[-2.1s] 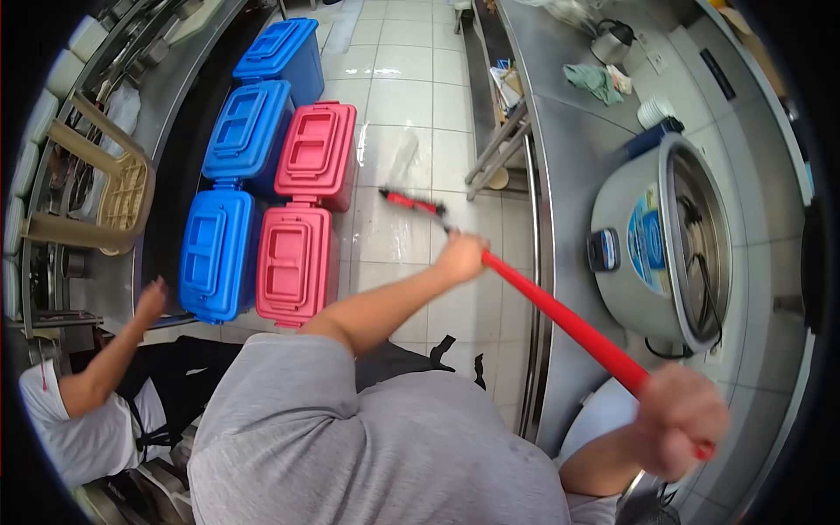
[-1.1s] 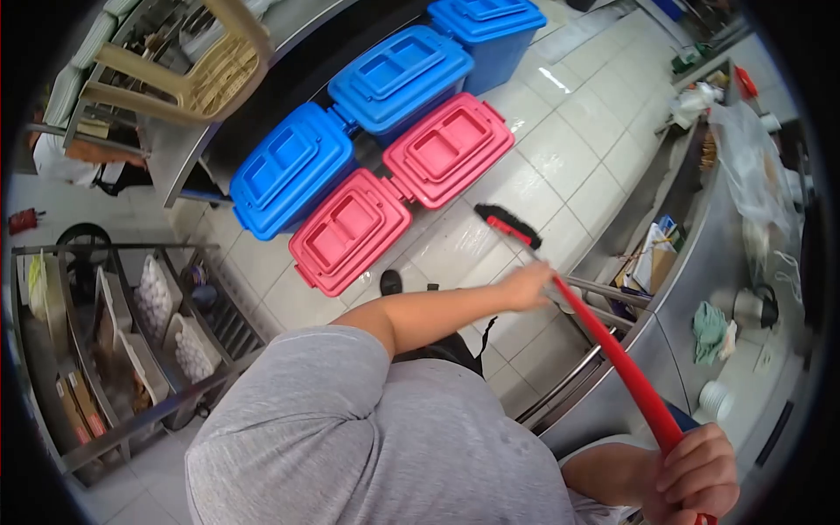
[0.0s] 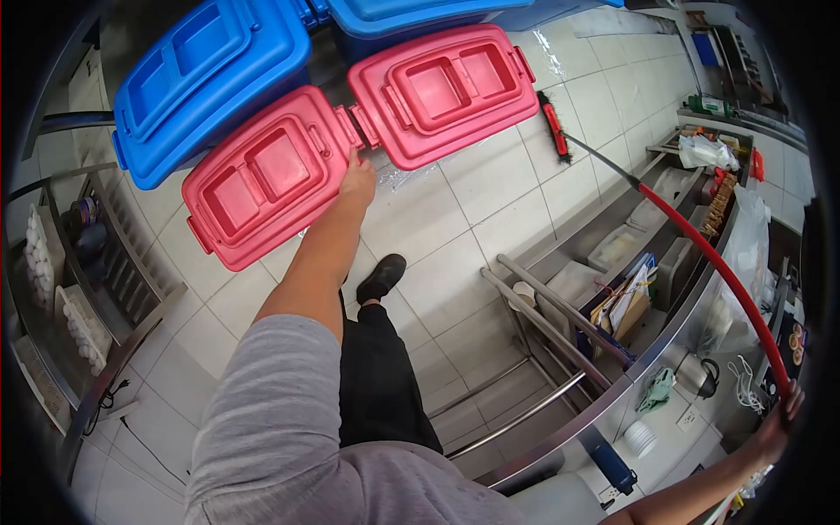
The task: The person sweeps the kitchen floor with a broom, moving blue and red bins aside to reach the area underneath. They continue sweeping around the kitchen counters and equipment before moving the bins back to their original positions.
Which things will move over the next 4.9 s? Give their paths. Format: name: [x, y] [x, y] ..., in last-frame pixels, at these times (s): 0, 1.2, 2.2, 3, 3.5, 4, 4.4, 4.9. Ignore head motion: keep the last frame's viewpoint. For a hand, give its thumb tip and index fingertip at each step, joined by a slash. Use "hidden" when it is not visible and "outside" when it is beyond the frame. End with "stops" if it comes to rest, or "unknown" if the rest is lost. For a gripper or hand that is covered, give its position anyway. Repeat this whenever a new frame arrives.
red-handled broom: [682, 223] outside outside outside outside outside outside [534, 517]
red lidded bin: [266, 177] [148, 368] stops
left hand: [368, 184]/[367, 175] [522, 421]/[581, 378] [376, 343]/[372, 343] [399, 301]/[389, 299] [378, 317]/[366, 316] [408, 382]/[400, 376] [399, 385]/[383, 381] [537, 382]/[529, 378]

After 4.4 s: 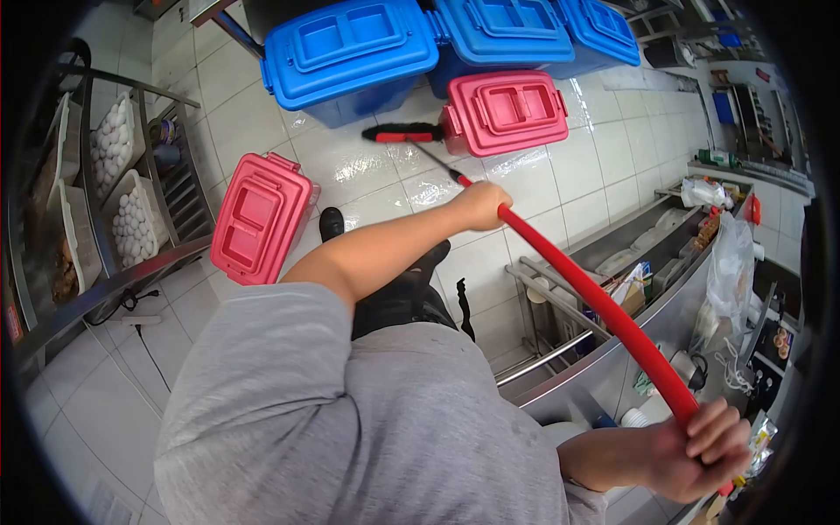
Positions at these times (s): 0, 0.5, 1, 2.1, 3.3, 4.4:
red-handled broom: [507, 214] [589, 258] [653, 297] [765, 235] [704, 233] [701, 202]
left hand: [501, 218]/[493, 214] [567, 261]/[562, 258] [593, 286]/[588, 284] [603, 115]/[596, 108] [571, 111]/[557, 107] [608, 157]/[598, 152]
right hand: [747, 453]/[710, 463] [732, 466]/[713, 459] [754, 424]/[741, 427] [780, 290]/[779, 296] [705, 285]/[702, 286] [724, 273]/[721, 271]

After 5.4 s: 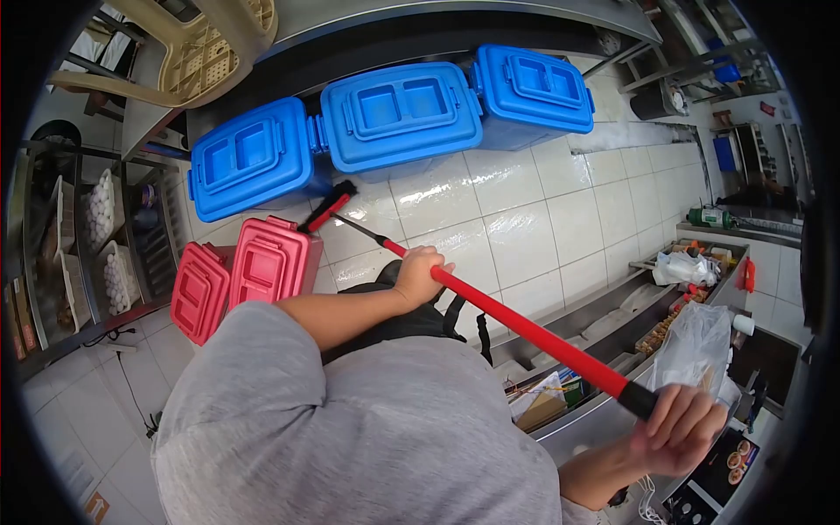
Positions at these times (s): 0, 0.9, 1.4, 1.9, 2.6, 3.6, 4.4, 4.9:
red-handled broom: [444, 277] [479, 286] [664, 285] [658, 246] [678, 180] [696, 135] [668, 149] [667, 163]
blue lidded bin: [399, 117] [399, 117] [399, 117] [399, 117] [399, 117] [399, 117] [398, 117] [412, 162]
left hand: [453, 267]/[435, 272] [470, 284]/[459, 284] [627, 281]/[622, 278] [615, 240]/[611, 238] [636, 200]/[632, 195] [676, 172]/[676, 162] [482, 137]/[477, 134] [455, 235]/[454, 223]
right hand: [701, 443]/[690, 446] [723, 375]/[708, 387] unknown

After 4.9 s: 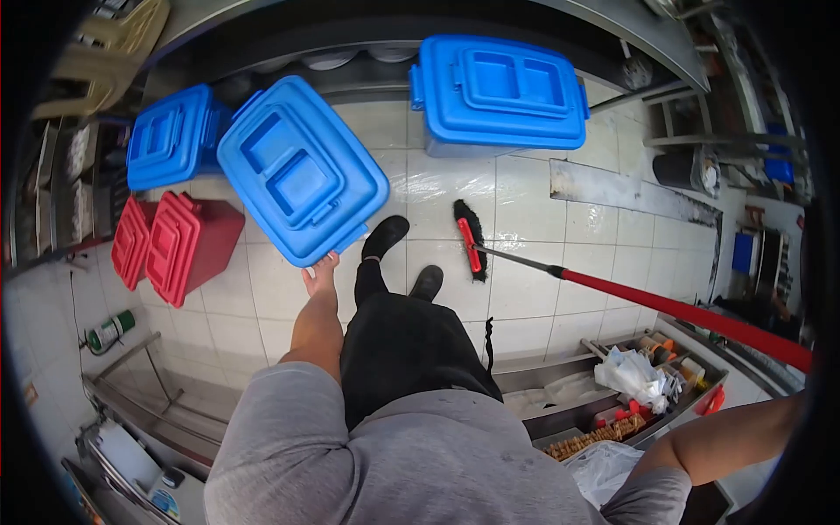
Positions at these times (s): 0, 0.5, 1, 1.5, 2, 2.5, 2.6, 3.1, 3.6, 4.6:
red-handled broom: [610, 287] [557, 346] [424, 487] [254, 251] [266, 189] [271, 208] [266, 196] [258, 169] [212, 178] [189, 206]
blue lidded bin: [303, 169] [342, 266] [321, 262] stops
left hand: [302, 268]/[306, 255] [363, 359]/[381, 358] [498, 347]/[504, 322] [351, 197]/[345, 199] [385, 161]/[368, 168] [394, 186]/[384, 188] [390, 177]/[380, 179] [375, 145]/[365, 149] [321, 145]/[310, 151] [279, 167]/[273, 174]

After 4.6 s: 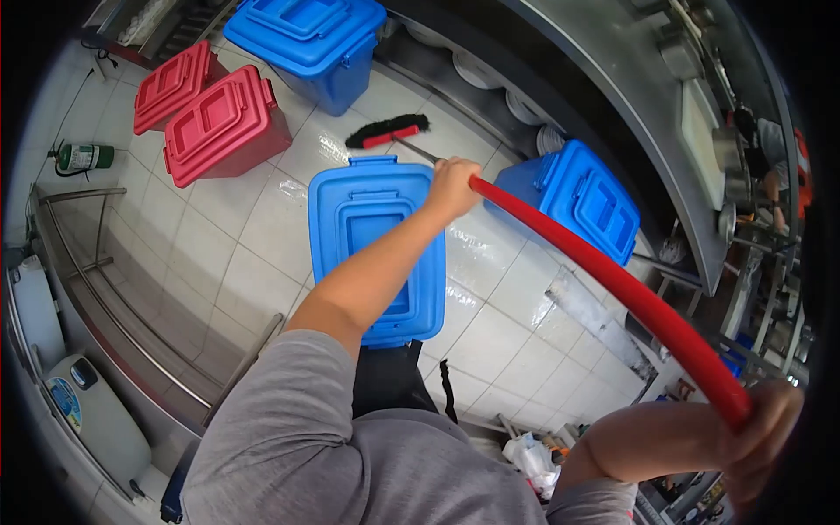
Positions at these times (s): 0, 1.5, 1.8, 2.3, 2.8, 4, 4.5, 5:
red-handled broom: [483, 188] [651, 509] [652, 500] outside outside [611, 251] [613, 244] [534, 177]
left hand: [478, 179]/[472, 182] [400, 342]/[390, 330] [424, 388]/[414, 384] [622, 382]/[625, 368] [564, 505]/[577, 503] [551, 242]/[543, 234] [568, 241]/[565, 236] [510, 175]/[500, 173]
right hand: [710, 484]/[722, 459] outside [665, 498]/[660, 500] outside outside [777, 391]/[767, 391] unknown

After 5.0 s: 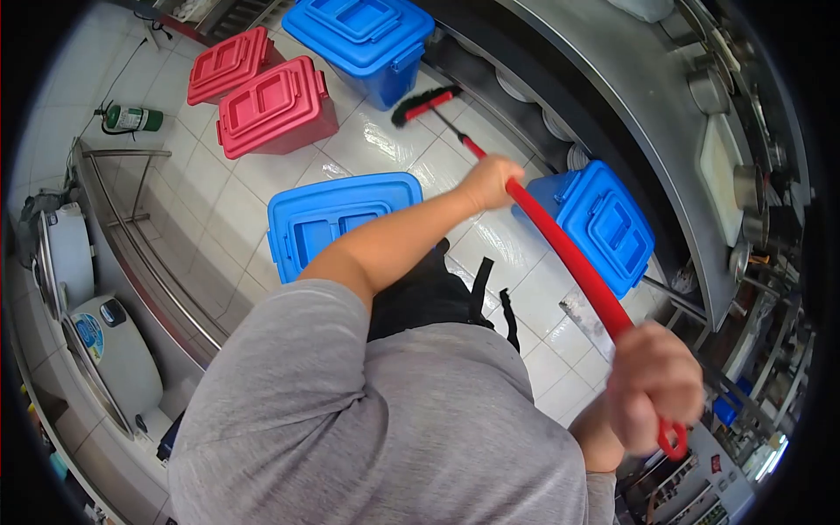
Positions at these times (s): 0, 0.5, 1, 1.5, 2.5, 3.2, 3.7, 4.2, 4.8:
red-handled broom: [517, 193] [492, 170] [535, 205] [600, 360] [430, 194] [609, 271] [601, 488] outside outside
left hand: [518, 188]/[509, 185] [508, 167]/[495, 166] [536, 211]/[528, 205] [580, 365]/[575, 358] [430, 196]/[426, 195] [575, 249]/[567, 241] [564, 438]/[565, 432] [540, 495]/[548, 489] [579, 333]/[580, 319]
right hand: [624, 405]/[645, 402] [573, 428]/[607, 423] [702, 432]/[706, 433] outside [682, 310]/[691, 313] [737, 447]/[733, 452] outside outside outside

